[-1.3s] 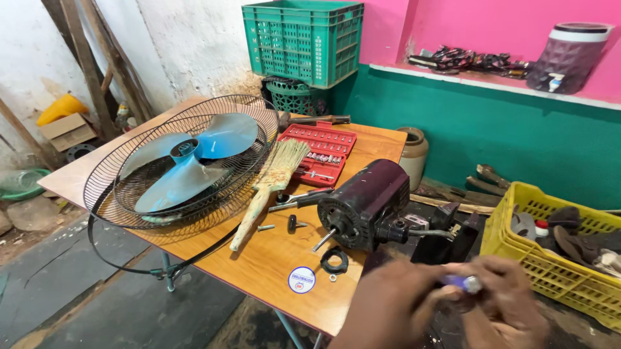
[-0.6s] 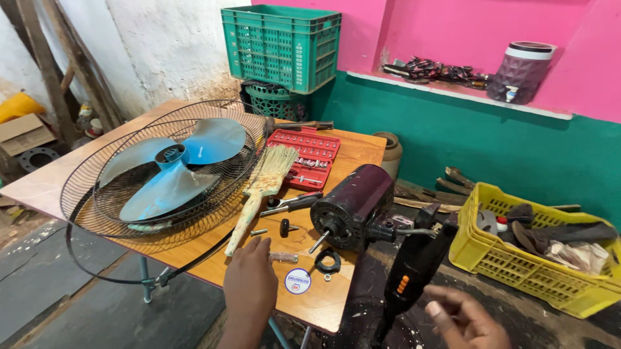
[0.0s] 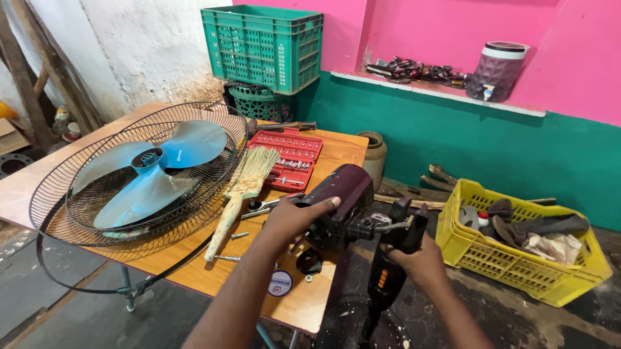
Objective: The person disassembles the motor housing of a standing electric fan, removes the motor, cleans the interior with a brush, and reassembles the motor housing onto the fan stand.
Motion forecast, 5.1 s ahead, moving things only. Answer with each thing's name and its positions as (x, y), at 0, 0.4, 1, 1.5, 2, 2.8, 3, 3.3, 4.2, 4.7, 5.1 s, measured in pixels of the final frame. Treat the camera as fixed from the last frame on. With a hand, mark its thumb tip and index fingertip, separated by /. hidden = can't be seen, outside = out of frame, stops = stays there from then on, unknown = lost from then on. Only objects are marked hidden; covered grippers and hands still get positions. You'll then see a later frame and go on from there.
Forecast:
dark maroon fan motor housing: (337, 201) (339, 200) (335, 195) (355, 142) (453, 139) (519, 160) (520, 167) (509, 160) (461, 152) (463, 153) (453, 148)
left hand: (333, 204)/(308, 213) (337, 202)/(329, 209) (329, 200)/(297, 197) (361, 186)/(307, 148) (443, 201)/(403, 124) (482, 224)/(499, 138) (480, 230)/(501, 143) (492, 218)/(500, 143) (492, 182)/(416, 133) (499, 183)/(414, 137) (496, 184)/(398, 138)
right hand: (385, 248)/(395, 237) (382, 248)/(395, 234) (357, 167)/(348, 186) (374, 109)/(357, 117) (489, 109)/(453, 100) (560, 152)/(509, 128) (563, 154)/(510, 132) (545, 144)/(486, 123) (508, 127)/(453, 122) (491, 164)/(457, 152) (426, 209)/(420, 190)

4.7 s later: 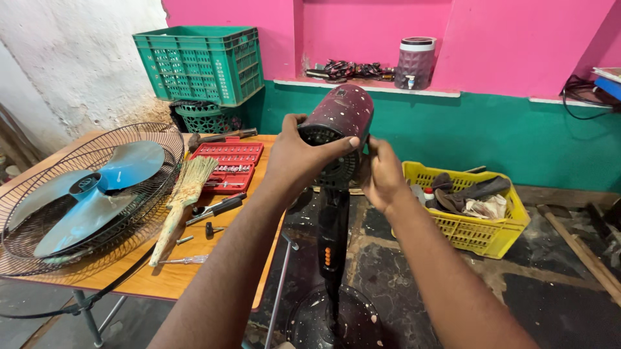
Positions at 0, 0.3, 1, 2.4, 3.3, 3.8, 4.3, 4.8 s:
dark maroon fan motor housing: (338, 126) (334, 124) (324, 125) (320, 128) (328, 127) (331, 127) (323, 130) (315, 140)
left hand: (355, 143)/(302, 120) (355, 145)/(289, 122) (344, 147)/(289, 130) (345, 155)/(282, 138) (352, 160)/(289, 136) (356, 154)/(290, 130) (346, 169)/(284, 140) (334, 190)/(277, 152)
right hand: (373, 133)/(349, 127) (340, 181)/(334, 166) (330, 173)/(324, 168) (332, 178)/(325, 173) (334, 185)/(328, 182) (332, 187)/(326, 179) (329, 185)/(324, 180) (331, 187)/(327, 185)

